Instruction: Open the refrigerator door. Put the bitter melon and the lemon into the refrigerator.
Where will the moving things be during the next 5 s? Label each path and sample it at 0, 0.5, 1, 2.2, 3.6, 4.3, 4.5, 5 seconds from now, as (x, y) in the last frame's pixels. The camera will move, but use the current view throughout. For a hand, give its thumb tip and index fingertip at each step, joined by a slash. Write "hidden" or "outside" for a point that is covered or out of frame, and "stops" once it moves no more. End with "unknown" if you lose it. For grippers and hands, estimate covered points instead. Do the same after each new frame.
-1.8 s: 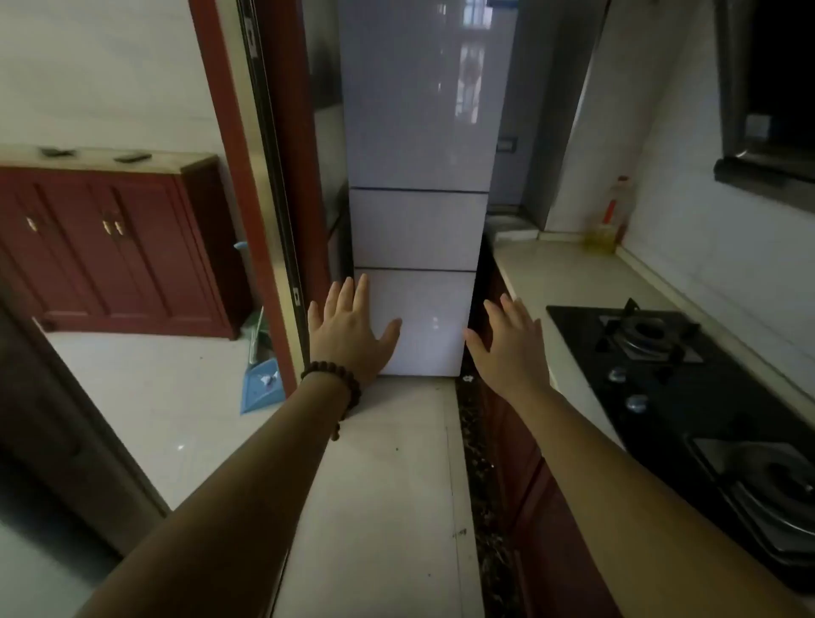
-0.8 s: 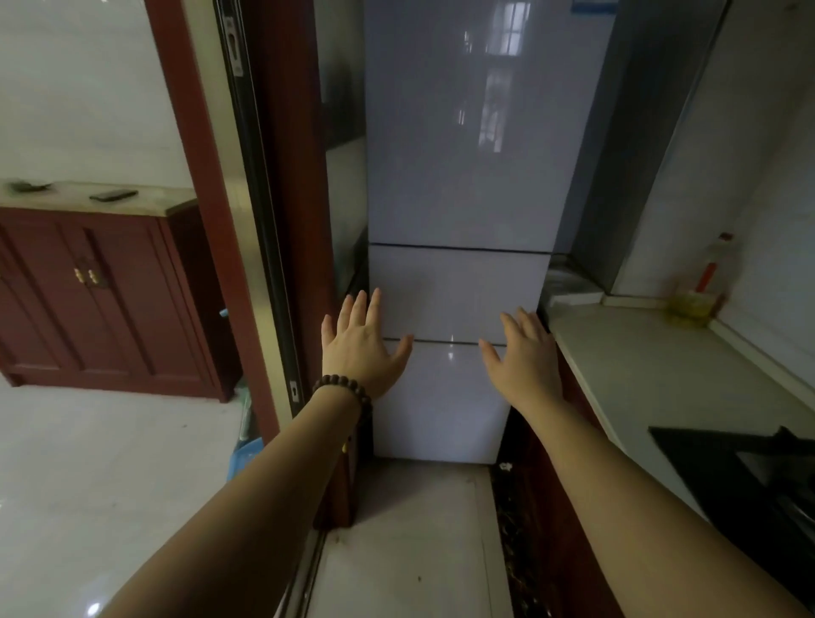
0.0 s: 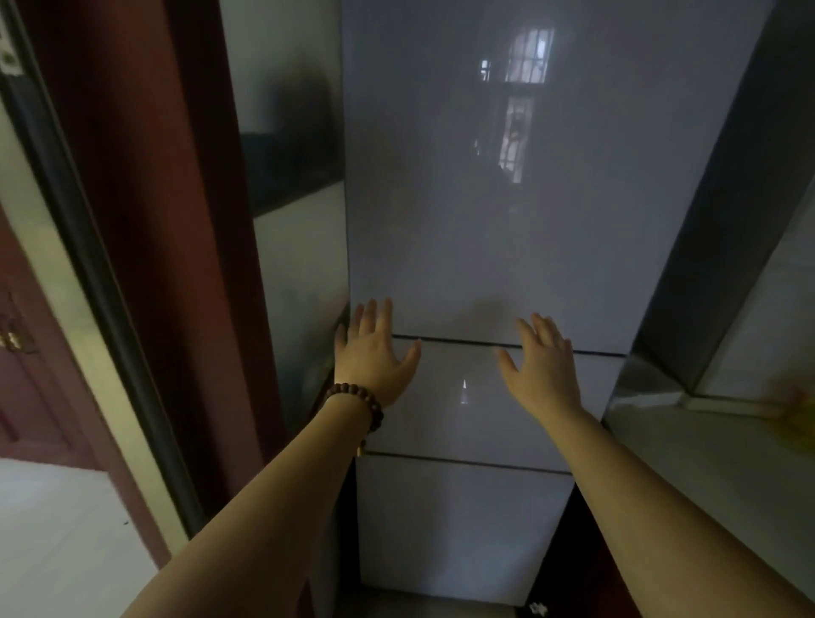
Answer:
upper refrigerator door: (528, 147) (528, 147) (507, 146) outside hidden hidden hidden hidden
left hand: (417, 335)/(384, 292) (410, 263)/(344, 240) (406, 255)/(349, 246) (655, 586)/(628, 467) outside outside unknown
right hand: (500, 349)/(519, 321) (489, 331)/(508, 306) (495, 331)/(520, 313) outside outside unknown

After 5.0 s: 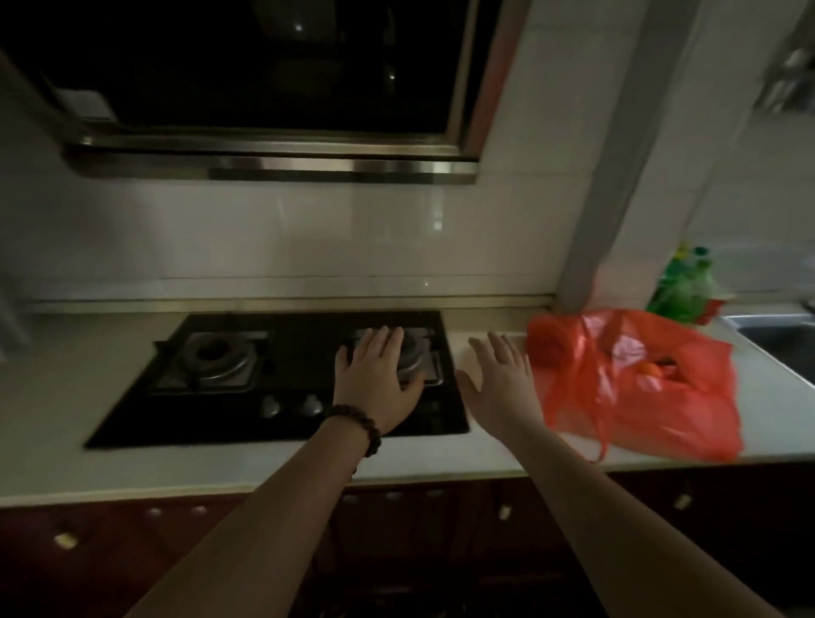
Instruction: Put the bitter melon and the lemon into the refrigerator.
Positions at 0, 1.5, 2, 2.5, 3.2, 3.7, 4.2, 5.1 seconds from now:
red plastic bag: (637, 382) (637, 362) (636, 330) (648, 330) (631, 334) (624, 341) stops
green bitter melon: hidden hidden (623, 331) (623, 331) (623, 331) (616, 342) (626, 329) (629, 278)
round yellow fruit (lemon): hidden (641, 315) (641, 315) (641, 315) (641, 315) (631, 313) (645, 303) (711, 300)
left hand: (421, 365)/(400, 323) (586, 337)/(586, 336) (583, 292)/(571, 296) (623, 274)/(610, 274) (609, 314)/(592, 309) (605, 352)/(596, 331) (612, 337)/(606, 315) (626, 306)/(607, 296)
right hand: (458, 365)/(473, 329) (668, 341)/(663, 333) (651, 285)/(659, 293) (639, 294)/(633, 283) (634, 305)/(625, 295) (630, 323)/(612, 308) (644, 318)/(632, 287) (707, 318)/(705, 282)

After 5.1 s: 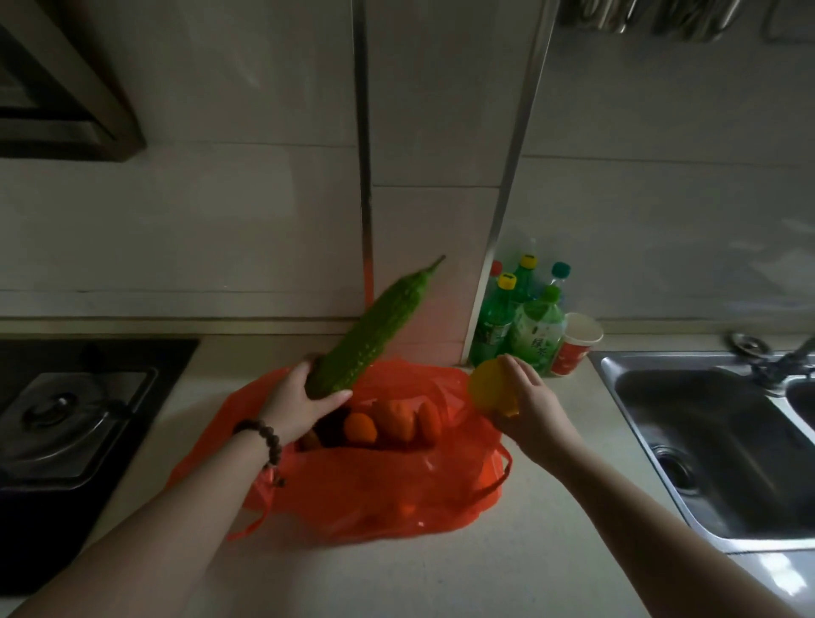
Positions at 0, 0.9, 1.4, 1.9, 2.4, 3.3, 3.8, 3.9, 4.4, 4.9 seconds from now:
green bitter melon: (360, 344) outside hidden hidden hidden hidden hidden hidden hidden hidden
round yellow fruit (lemon): (495, 387) (8, 385) hidden hidden hidden hidden hidden hidden hidden hidden
left hand: (351, 392)/(335, 366) outside unknown
right hand: (485, 417)/(501, 349) (18, 425)/(17, 303) unknown

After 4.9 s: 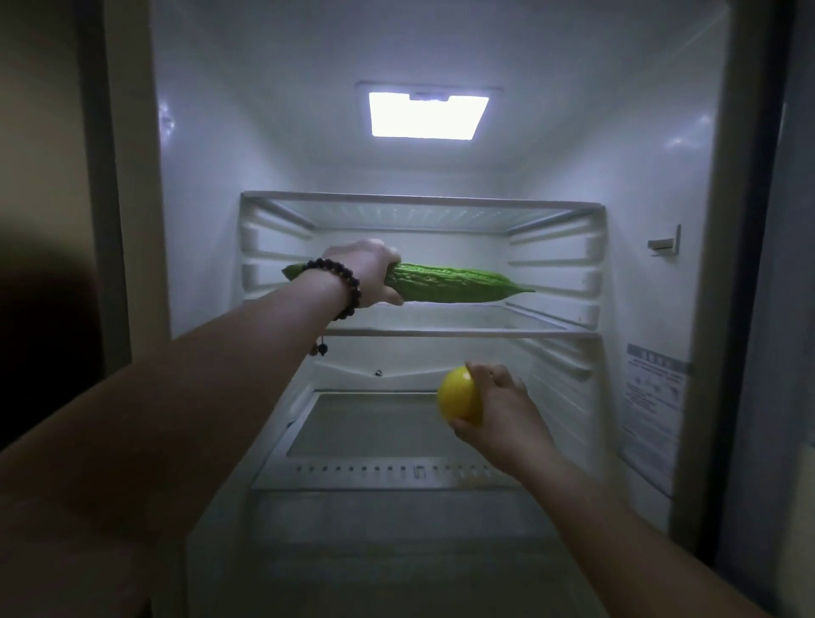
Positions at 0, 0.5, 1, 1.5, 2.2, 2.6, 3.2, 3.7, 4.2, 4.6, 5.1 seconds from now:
round yellow fruit (lemon): (465, 396) (489, 395) (505, 400) (486, 399) (474, 404) (439, 409) (334, 385) (329, 383) (331, 390) stops
left hand: (407, 297)/(392, 271) (398, 289)/(392, 266) (385, 291)/(383, 273) (392, 293)/(389, 262) (395, 334)/(382, 309) (389, 471)/(354, 431) (391, 490)/(349, 457) (392, 486)/(351, 455) (391, 488)/(353, 457) (354, 533)/(329, 477) outside
right hand: (450, 416)/(466, 357) (473, 416)/(488, 352) (486, 424)/(500, 358) (468, 424)/(479, 357) (463, 429)/(478, 366) (429, 435)/(439, 369) (332, 405)/(334, 362) (331, 405)/(326, 355) (352, 402)/(355, 369) (389, 475)/(400, 439) outside

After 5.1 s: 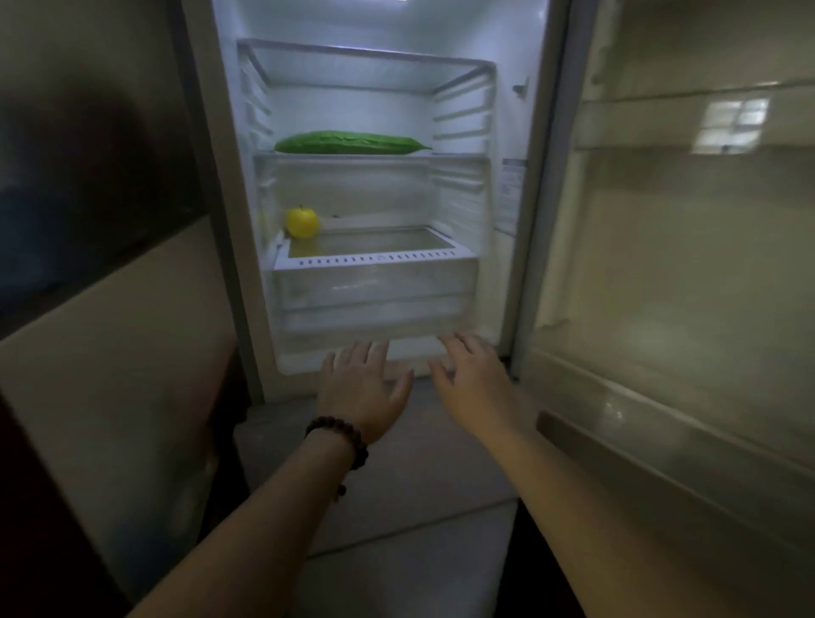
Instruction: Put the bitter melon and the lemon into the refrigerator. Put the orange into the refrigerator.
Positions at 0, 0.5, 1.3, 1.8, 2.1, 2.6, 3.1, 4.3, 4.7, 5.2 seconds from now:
left hand: (409, 364)/(384, 333) (670, 585)/(612, 500) unknown
right hand: (434, 359)/(442, 334) (713, 609)/(715, 563) unknown

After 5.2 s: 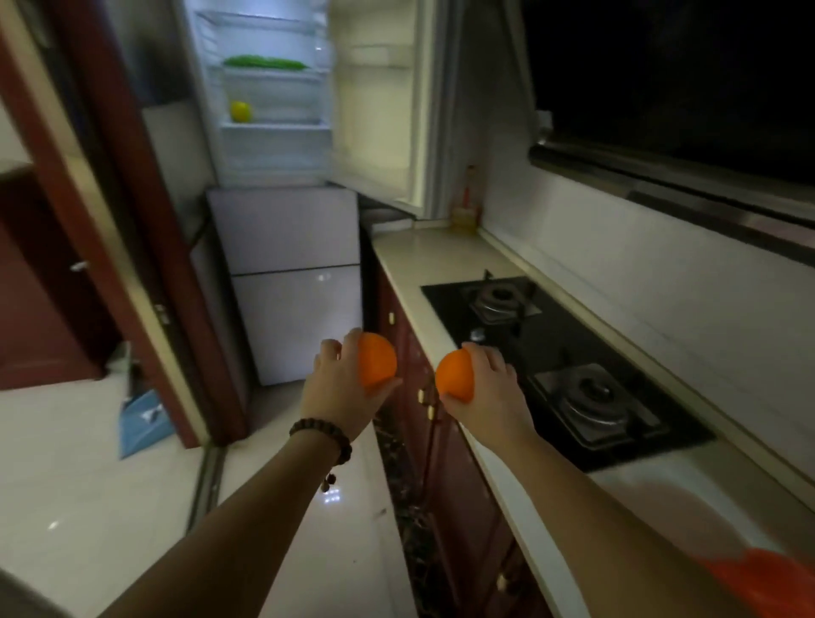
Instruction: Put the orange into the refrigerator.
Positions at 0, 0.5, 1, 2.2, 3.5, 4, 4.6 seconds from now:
orange: (371, 361) (249, 254) (240, 182) (251, 103) (265, 111) stops
orange: (460, 376) (322, 260) (298, 194) (281, 113) stops
left hand: (400, 377)/(358, 327) (273, 262)/(237, 231) (256, 189)/(231, 163) (261, 111)/(245, 93) (268, 119)/(259, 96) (266, 110)/(255, 93) (263, 116)/(253, 105)
right hand: (440, 392)/(467, 336) (309, 273)/(324, 234) (287, 203)/(298, 174) (275, 119)/(283, 100) (278, 110)/(286, 103) (279, 109)/(285, 97) (276, 113)/(282, 105)

